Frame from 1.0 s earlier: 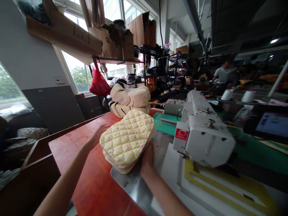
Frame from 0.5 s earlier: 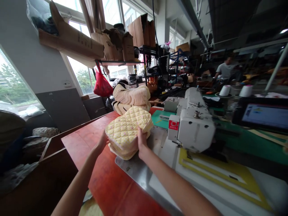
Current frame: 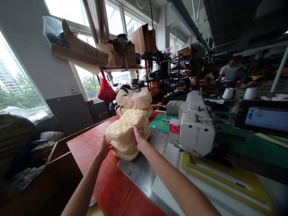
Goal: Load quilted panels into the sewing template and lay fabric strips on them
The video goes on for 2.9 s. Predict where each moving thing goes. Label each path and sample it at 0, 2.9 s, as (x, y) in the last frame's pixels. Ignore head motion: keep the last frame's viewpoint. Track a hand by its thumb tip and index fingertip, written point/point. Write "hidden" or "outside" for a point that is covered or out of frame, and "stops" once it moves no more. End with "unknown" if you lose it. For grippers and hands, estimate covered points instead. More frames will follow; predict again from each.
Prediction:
stack of yellow quilted panels: (126, 133) (128, 157)
left hand: (107, 133)/(114, 135) (188, 205)/outside

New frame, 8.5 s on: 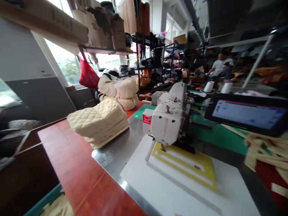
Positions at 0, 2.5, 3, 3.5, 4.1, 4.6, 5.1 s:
yellow quilted panel: hidden (91, 124) outside (183, 197) (179, 181) (181, 185) (182, 188)

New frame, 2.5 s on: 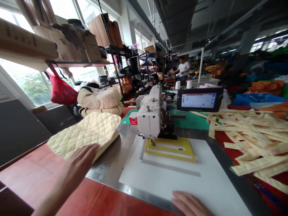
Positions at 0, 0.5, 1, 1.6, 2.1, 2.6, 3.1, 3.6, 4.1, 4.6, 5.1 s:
yellow quilted panel: (81, 137) (158, 199) (172, 174) (169, 164) (171, 167) (173, 170) (170, 163) (167, 158) (167, 154) stops

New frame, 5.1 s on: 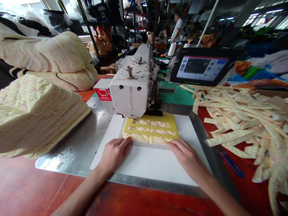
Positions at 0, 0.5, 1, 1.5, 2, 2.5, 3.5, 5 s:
yellow fabric strip: (227, 137) (227, 137) (227, 137) (227, 137) (227, 137) (227, 137) (163, 169) (159, 187)
left hand: (129, 143)/(131, 140) (129, 147)/(132, 142) (128, 146)/(130, 141) (129, 146)/(130, 141) (128, 142)/(125, 130) (125, 141)/(126, 139) (153, 168)/(153, 153) (154, 161)/(152, 162)
right hand: (174, 149)/(166, 144) (172, 150)/(168, 146) (171, 150)/(166, 144) (173, 150)/(169, 147) (172, 148)/(169, 147) (172, 149)/(167, 146) (174, 172)/(172, 175) (160, 163)/(158, 165)

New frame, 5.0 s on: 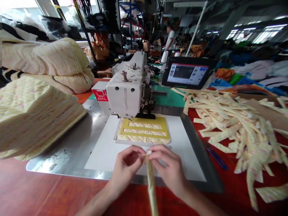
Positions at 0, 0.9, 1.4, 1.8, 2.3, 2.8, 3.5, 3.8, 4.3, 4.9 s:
yellow fabric strip: (151, 180) (151, 180) (151, 180) (152, 178) (165, 125) (136, 121) (155, 124) stops
left hand: (146, 155)/(145, 157) (145, 156)/(142, 156) (141, 155)/(139, 157) (137, 154)/(136, 156) (128, 144)/(127, 142) (116, 145)/(119, 143) (128, 131)/(132, 124) (127, 130)/(131, 125) (128, 130)/(131, 125) (130, 130)/(132, 128)
right hand: (152, 158)/(150, 160) (148, 153)/(145, 154) (145, 152)/(143, 154) (141, 151)/(141, 153) (133, 130)/(133, 132) (128, 129)/(132, 128) (136, 128)/(129, 126) (139, 126)/(133, 125) (142, 128)/(136, 124) (145, 127)/(138, 124)

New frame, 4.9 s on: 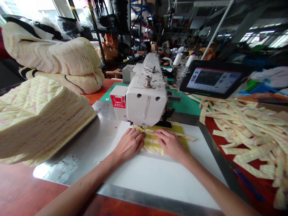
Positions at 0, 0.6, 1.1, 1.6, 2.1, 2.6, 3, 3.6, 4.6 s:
yellow fabric strip: (167, 133) (165, 130) (170, 135) (159, 133) (135, 129) (132, 129) (130, 130) (127, 131) (128, 132)
left hand: (143, 139)/(144, 136) (138, 136)/(139, 136) (142, 141)/(143, 141) (140, 140)/(139, 143) (142, 151)/(148, 146) (144, 142)/(151, 137) (138, 145)/(141, 142) (138, 140)/(137, 141) (140, 145)/(138, 143)
right hand: (159, 137)/(151, 132) (156, 134)/(148, 130) (159, 136)/(152, 134) (165, 131)/(170, 134) (159, 134)/(159, 136) (156, 136)/(149, 134) (144, 143)/(143, 140) (141, 142)/(140, 140) (142, 141)/(141, 143)

